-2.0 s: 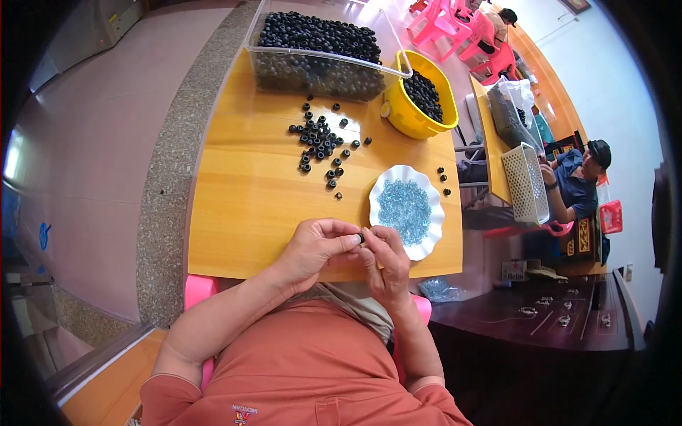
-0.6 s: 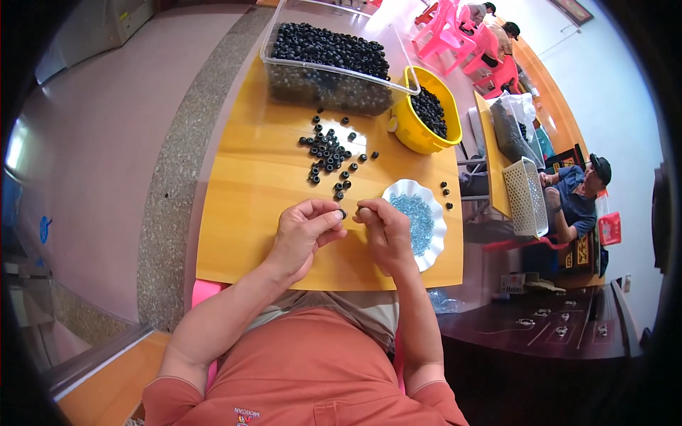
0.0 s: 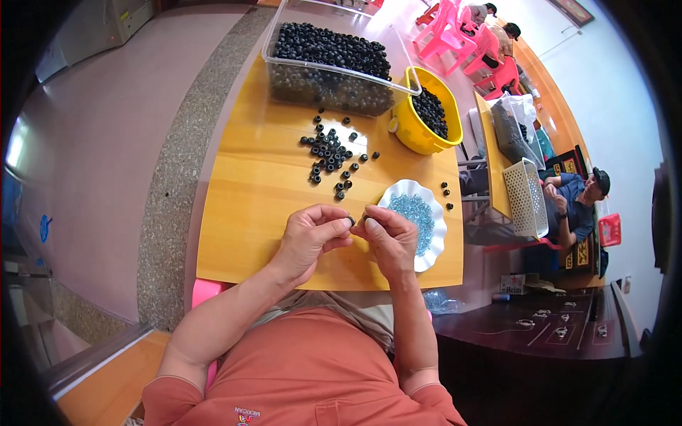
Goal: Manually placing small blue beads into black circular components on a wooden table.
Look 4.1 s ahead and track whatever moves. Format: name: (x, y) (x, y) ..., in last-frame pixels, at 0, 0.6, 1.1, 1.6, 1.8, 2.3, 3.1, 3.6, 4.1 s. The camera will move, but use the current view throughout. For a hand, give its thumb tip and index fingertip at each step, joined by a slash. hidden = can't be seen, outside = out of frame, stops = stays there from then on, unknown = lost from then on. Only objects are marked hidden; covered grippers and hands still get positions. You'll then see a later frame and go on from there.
black round bead shell: (351, 222) (353, 224) (354, 226) (357, 229) (357, 228) (357, 229) hidden hidden (361, 231)
left hand: (343, 220)/(345, 216) (346, 223)/(348, 218) (348, 227)/(350, 221) (350, 230)/(353, 224) (350, 231)/(352, 225) (352, 232)/(353, 226) (351, 231)/(351, 226) (350, 231)/(348, 224) (348, 221)/(351, 222)
right hand: (369, 221)/(366, 214) (365, 228)/(366, 224) (363, 229)/(364, 226) (364, 228)/(364, 224) (363, 230)/(363, 224) (361, 236)/(367, 226) (350, 242)/(362, 227) (346, 240)/(359, 223) (354, 236)/(370, 221)

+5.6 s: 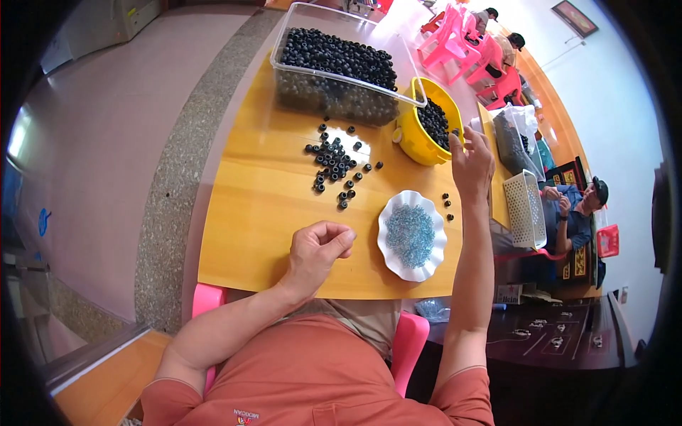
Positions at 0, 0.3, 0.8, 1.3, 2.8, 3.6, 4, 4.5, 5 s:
black round bead shell: (351, 194) (351, 194) (348, 189) (353, 218) (360, 241) (352, 235) (355, 240) (356, 241) (359, 245)
left hand: (351, 233)/(352, 235) (346, 228)/(348, 231) (346, 225)/(347, 228) (343, 223)/(345, 223) (353, 236)/(354, 237) (346, 229)/(350, 225) (350, 234)/(352, 229) (351, 234)/(352, 231) (353, 237)/(355, 235)
right hand: (454, 139)/(464, 132) (375, 186)/(376, 176) (353, 198)/(355, 187) (356, 222)/(356, 211) (355, 252)/(360, 236) (385, 238)/(390, 232) (400, 239)/(399, 228) (398, 243)/(399, 236) (408, 242)/(410, 236)

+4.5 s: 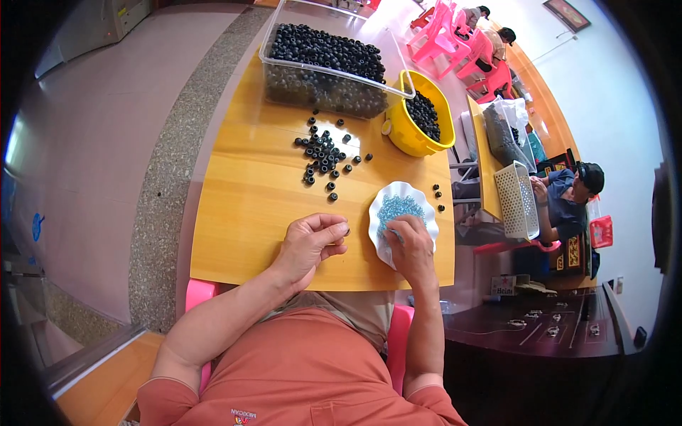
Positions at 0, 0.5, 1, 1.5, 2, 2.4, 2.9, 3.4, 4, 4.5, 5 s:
black round bead shell: (347, 232) (350, 235) (354, 240) (360, 242) (361, 242) (362, 242) (363, 243) (360, 238) hidden hidden hidden
small blue bead: hidden (400, 227) (385, 237) (363, 239) (366, 242) hidden hidden hidden hidden hidden hidden
left hand: (343, 226)/(344, 223) (345, 229)/(347, 227) (349, 234)/(351, 231) (354, 242)/(356, 238) (358, 244)/(361, 242) (356, 241)/(358, 240) (356, 240)/(361, 234) (352, 236)/(357, 232) (353, 234)/(356, 230) (351, 231)/(353, 228) (348, 229)/(351, 227)
right hand: (391, 234)/(391, 228) (400, 233)/(403, 228) (391, 237)/(393, 232) (365, 243)/(367, 240) (369, 248)/(371, 244) (360, 254)/(366, 244) (387, 383)/(392, 369) outside (332, 188)/(320, 173) (332, 186)/(326, 174) (321, 176)/(319, 166)

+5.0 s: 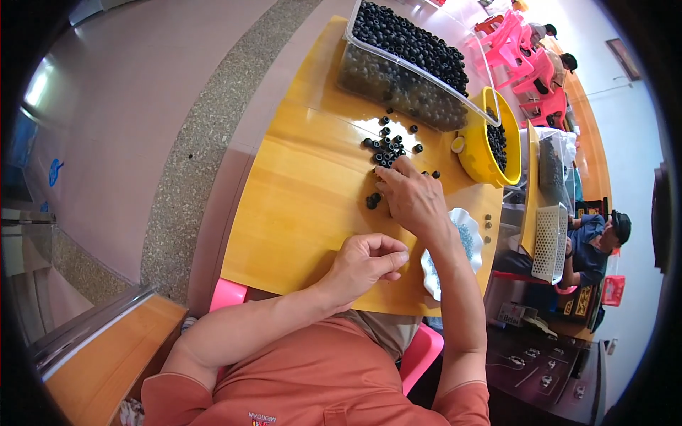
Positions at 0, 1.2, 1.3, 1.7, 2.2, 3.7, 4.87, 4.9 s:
small black ring insert: hidden hidden (393, 187) (421, 230) (412, 247) (412, 253) (418, 252) (418, 252)
right hand: (384, 186)/(383, 173) (389, 191)/(385, 181) (396, 198)/(396, 190) (418, 236)/(421, 228) (412, 252)/(417, 247) (404, 265)/(412, 254) (402, 257)/(424, 249) (404, 257)/(426, 249)

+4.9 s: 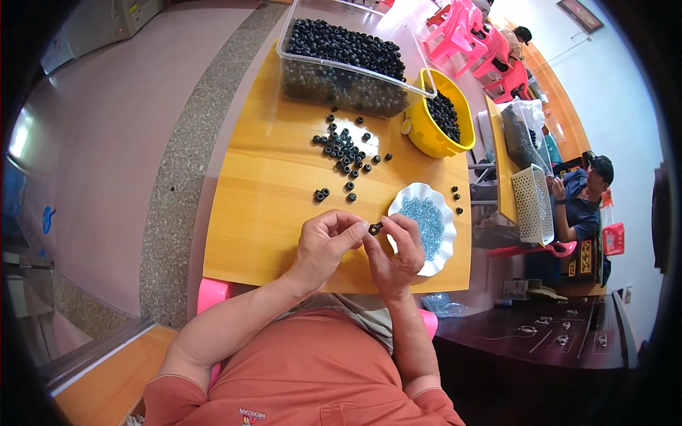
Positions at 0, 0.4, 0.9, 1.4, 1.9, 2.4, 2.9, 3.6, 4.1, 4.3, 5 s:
black round bead shell: (373, 230) (373, 231) (373, 234) (441, 182) (489, 136) (483, 157) (495, 127) hidden hidden hidden hidden
small black ring insert: (378, 226) (377, 226) (375, 231) (444, 178) (491, 134) (486, 155) (497, 125) hidden hidden hidden hidden
black round bead shell: (350, 186) (350, 186) (350, 186) (350, 186) (350, 186) (350, 186) (350, 186) (350, 186) (349, 187) (351, 187) (347, 211)
left hand: (363, 225)/(363, 225) (365, 229)/(368, 229) (367, 232)/(369, 234) (361, 224)/(363, 227) (413, 329)/(424, 337) outside (427, 374)/(421, 377) (364, 245)/(354, 247) (339, 221)/(332, 225) (337, 217)/(330, 221) (336, 210)/(336, 212)
right hand: (367, 234)/(384, 221) (367, 237)/(383, 220) (367, 239)/(378, 226) (433, 185)/(448, 175) (479, 138)/(490, 133) (475, 159)/(485, 151) (488, 128)/(497, 122) (388, 175)/(390, 166) (352, 194)/(357, 184) (349, 193)/(353, 185) (347, 217)/(348, 208)

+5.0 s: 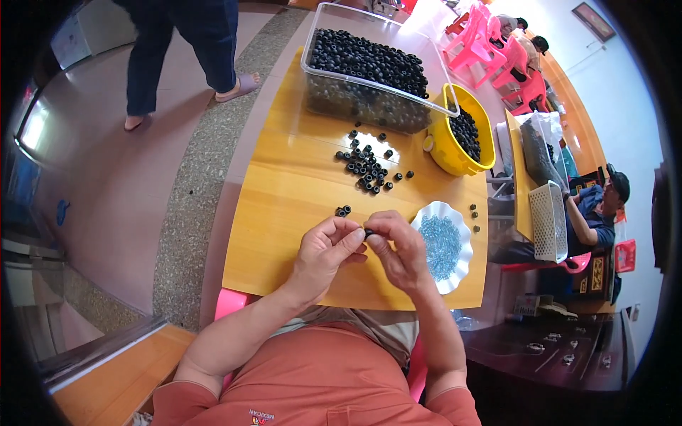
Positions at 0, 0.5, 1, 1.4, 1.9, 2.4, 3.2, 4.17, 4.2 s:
black round bead shell: (369, 232) (375, 252) (378, 252) (381, 253) (382, 254) (384, 258) (379, 256) (371, 250) (373, 249)
left hand: (358, 229)/(357, 231) (364, 243)/(361, 242) (364, 245)/(367, 244) (366, 247)/(371, 245) (368, 250)/(372, 246) (370, 255)/(373, 248) (364, 254)/(367, 244) stops
right hand: (368, 237)/(369, 227) (366, 258)/(370, 240) (371, 255)/(379, 245) (375, 257)/(379, 245) (371, 261)/(381, 246) (370, 262)/(382, 250) (368, 268)/(379, 251) (405, 186)/(406, 178) (406, 185)/(406, 177)

